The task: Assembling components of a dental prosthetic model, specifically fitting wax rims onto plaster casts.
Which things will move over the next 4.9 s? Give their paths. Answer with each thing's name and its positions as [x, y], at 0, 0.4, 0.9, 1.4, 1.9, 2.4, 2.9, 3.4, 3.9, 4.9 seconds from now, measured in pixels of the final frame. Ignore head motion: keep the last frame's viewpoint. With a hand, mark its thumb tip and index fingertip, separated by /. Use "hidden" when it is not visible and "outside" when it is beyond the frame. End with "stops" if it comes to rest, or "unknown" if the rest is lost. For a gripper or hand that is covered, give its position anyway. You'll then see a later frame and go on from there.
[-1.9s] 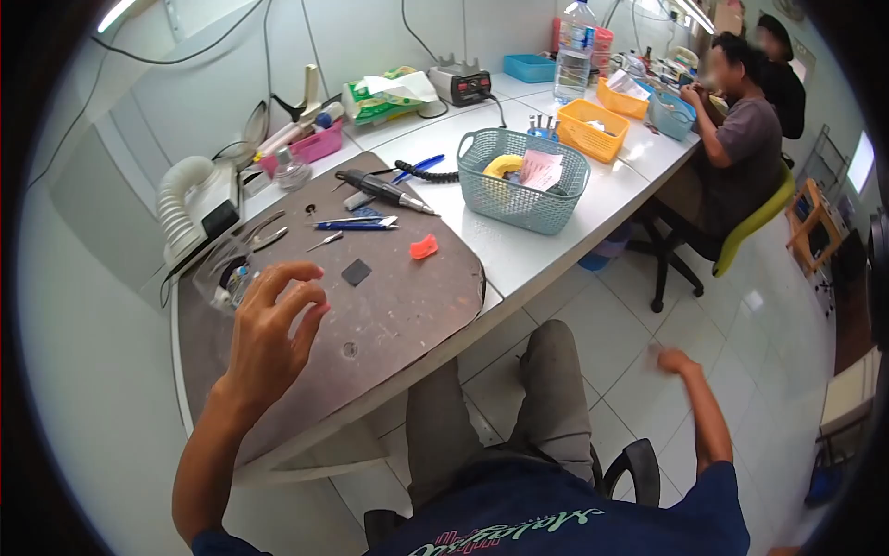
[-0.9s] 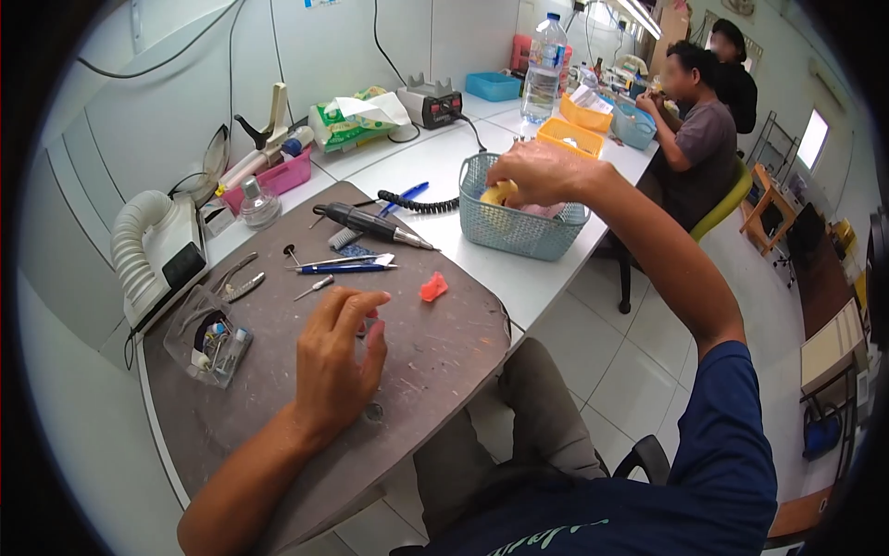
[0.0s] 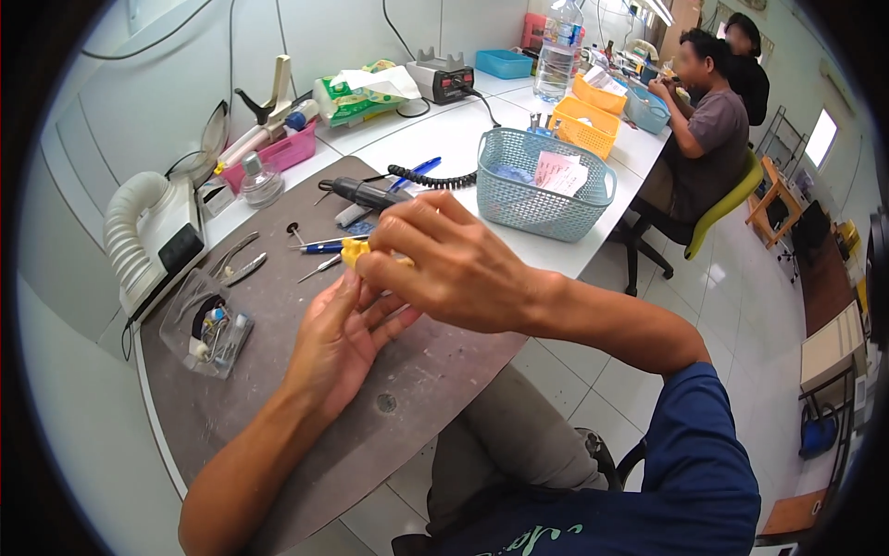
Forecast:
yellow plaster dental cast: [361, 254] [390, 281] [390, 283] [367, 280] [314, 274] [308, 286] [325, 312] [309, 297] stops
blue plaster dental cast: [511, 175] [511, 175] [505, 145] [496, 104] [401, 313] [412, 317] [412, 317] [412, 317] [373, 284] [360, 308]
red wax rim: [450, 270] [450, 270] [450, 270] [450, 270] [450, 270] [449, 268] [336, 303] [326, 311] [330, 324] [331, 324]
left hand: [352, 264]/[391, 260] [379, 285]/[389, 256] [383, 292]/[379, 249] [349, 282]/[352, 243] [286, 277]/[287, 244] [281, 271]/[295, 261] [309, 305]/[327, 290] [303, 310]/[307, 289] [311, 322]/[318, 298] [315, 322]/[327, 301]
right hand: [388, 282]/[382, 267] [520, 117]/[526, 113] [512, 171]/[515, 164] [516, 90]/[520, 70] [426, 346]/[418, 335] [460, 259]/[451, 250] [360, 288]/[349, 283] [419, 324]/[360, 280] [403, 325]/[350, 241] [402, 328]/[344, 294]

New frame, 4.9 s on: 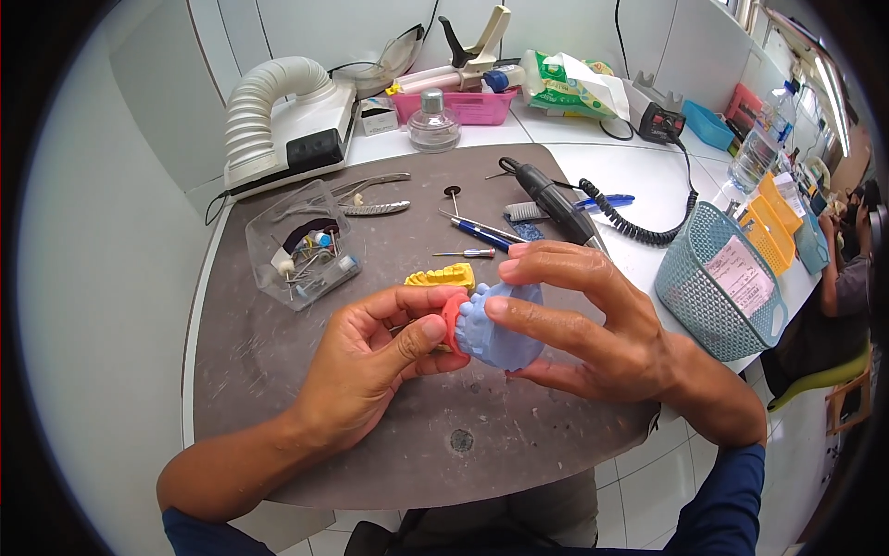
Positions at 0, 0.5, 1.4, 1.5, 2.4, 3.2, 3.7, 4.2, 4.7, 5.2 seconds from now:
blue plaster dental cast: [497, 327] [505, 330] [510, 328] [516, 326] [504, 330] [520, 332] [515, 317] [511, 321] [507, 327] [502, 332]
left hand: [438, 316]/[461, 293] [450, 326]/[457, 305] [440, 320]/[459, 294] [437, 317]/[456, 294] [439, 319]/[457, 299] [440, 328]/[444, 289] [432, 312]/[452, 291] [430, 312]/[448, 290] [423, 304]/[445, 290] [439, 313]/[458, 298]
right hand: [525, 365]/[494, 310] [533, 351]/[496, 329] [522, 375]/[498, 299] [527, 368]/[506, 293] [523, 377]/[489, 309] [535, 372]/[521, 294] [524, 363]/[521, 272] [504, 378]/[532, 273] [502, 386]/[521, 277] [495, 396]/[515, 283]

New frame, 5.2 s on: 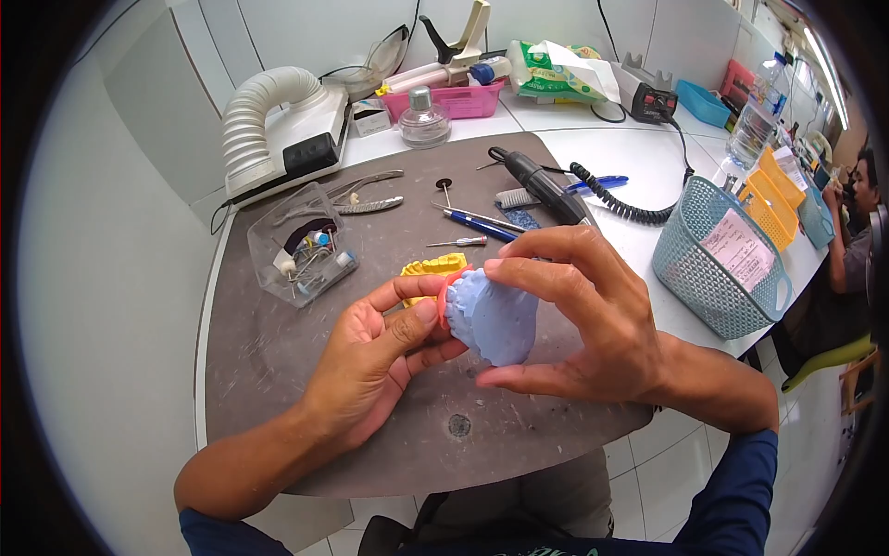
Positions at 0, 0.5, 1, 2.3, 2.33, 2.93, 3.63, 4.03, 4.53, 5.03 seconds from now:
blue plaster dental cast: [492, 316] [493, 318] [496, 320] [494, 329] [493, 329] [488, 313] [501, 302] [543, 236] [510, 235] [402, 210]
red wax rim: [444, 302] [447, 297] [448, 300] [452, 332] [451, 332] [452, 318] [463, 290] [508, 205] [461, 210] [355, 194]
left hand: [429, 300]/[450, 285] [427, 300]/[440, 284] [433, 305]/[448, 278] [436, 337]/[451, 309] [435, 335]/[450, 308] [436, 309]/[439, 279] [416, 272]/[435, 261] [434, 328]/[414, 254] [455, 321]/[433, 222] [373, 250]/[379, 193]
right hand: [491, 380]/[498, 265] [493, 389]/[504, 266] [491, 391]/[505, 269] [505, 386]/[498, 309] [505, 385]/[498, 306] [498, 373]/[492, 276] [519, 358]/[498, 238] [587, 174]/[503, 215] [542, 146]/[463, 209] [440, 127]/[407, 185]

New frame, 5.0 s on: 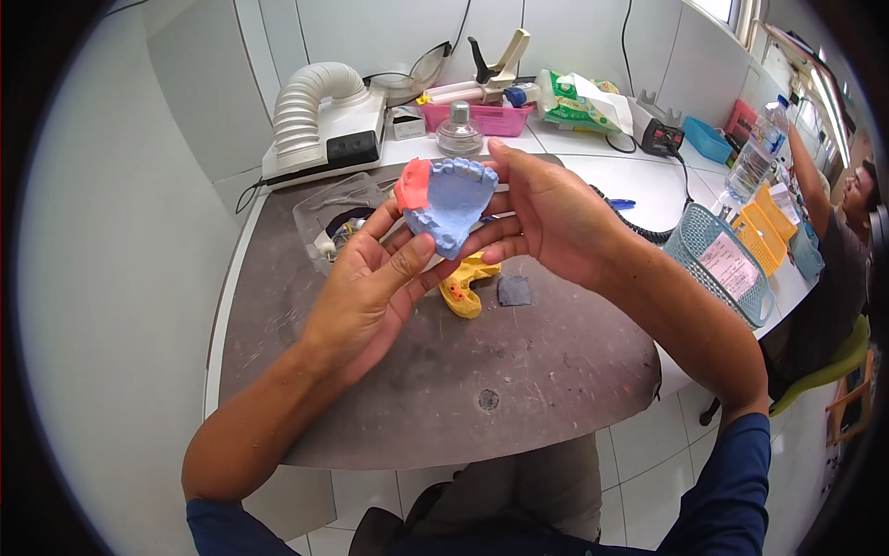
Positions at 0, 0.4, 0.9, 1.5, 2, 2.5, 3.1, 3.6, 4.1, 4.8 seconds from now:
yellow plaster dental cast: [463, 285] [463, 285] [489, 284] [573, 346] [589, 294] [510, 283] [501, 290] [501, 293] [502, 293] [516, 290]
blue plaster dental cast: [453, 204] [430, 197] [419, 192] [495, 265] [504, 295] [486, 324] [479, 328] [478, 328] [479, 329] [485, 326]
red wax rim: [413, 185] [390, 185] [378, 182] [457, 240] [472, 275] [469, 283] stops
left hand: [435, 232]/[430, 188] [414, 222]/[417, 189] [406, 222]/[405, 179] [466, 281]/[467, 236] [477, 313]/[484, 261] [479, 313]/[485, 261] [480, 316]/[486, 270] [479, 312]/[487, 267] [475, 302]/[482, 269] [449, 269]/[486, 275]
right hand: [493, 139]/[454, 185] [486, 238]/[481, 228] [515, 266]/[518, 250] [590, 383]/[575, 346] [604, 341]/[589, 257] [530, 338]/[524, 232] [518, 344]/[515, 243] [516, 346]/[511, 252] [516, 348]/[512, 252] [529, 344]/[534, 248]

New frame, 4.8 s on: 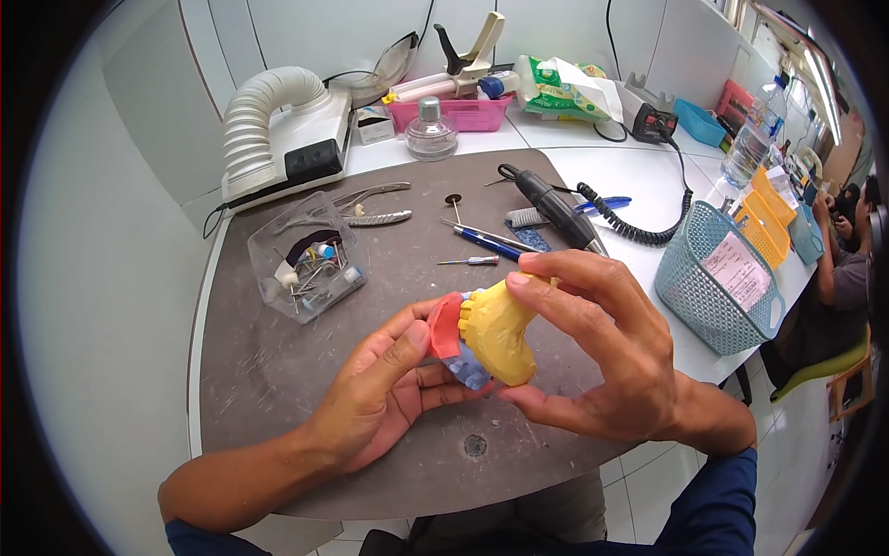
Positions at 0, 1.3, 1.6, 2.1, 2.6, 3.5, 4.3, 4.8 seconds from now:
yellow plaster dental cast: [499, 331] [480, 343] [481, 343] [483, 344] [482, 347] [486, 350] [494, 348] [501, 341]
blue plaster dental cast: [467, 367] [477, 293] [477, 291] [476, 295] [480, 295] [487, 298] [480, 300] [479, 297]
left hand: [419, 311]/[466, 303] [432, 320]/[462, 294] [433, 322]/[460, 294] [433, 320]/[461, 296] [439, 328]/[463, 295] [441, 336]/[463, 298] [448, 360]/[457, 289] [435, 336]/[464, 299]
right hand: [518, 382]/[518, 283] [495, 400]/[496, 296] [496, 401]/[489, 303] [502, 404]/[505, 299] [491, 409]/[504, 304] [490, 413]/[511, 309] [504, 379]/[501, 335] [519, 386]/[511, 311]

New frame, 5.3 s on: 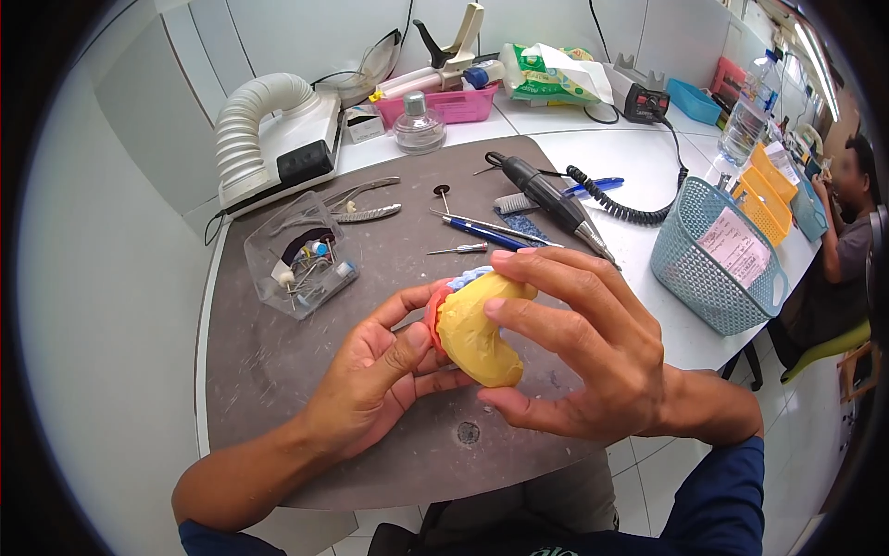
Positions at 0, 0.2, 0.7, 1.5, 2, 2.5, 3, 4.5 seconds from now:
right hand: [493, 387]/[496, 303] [493, 390]/[503, 295] [498, 387]/[505, 299] [497, 390]/[493, 310] [493, 395]/[486, 321] unknown

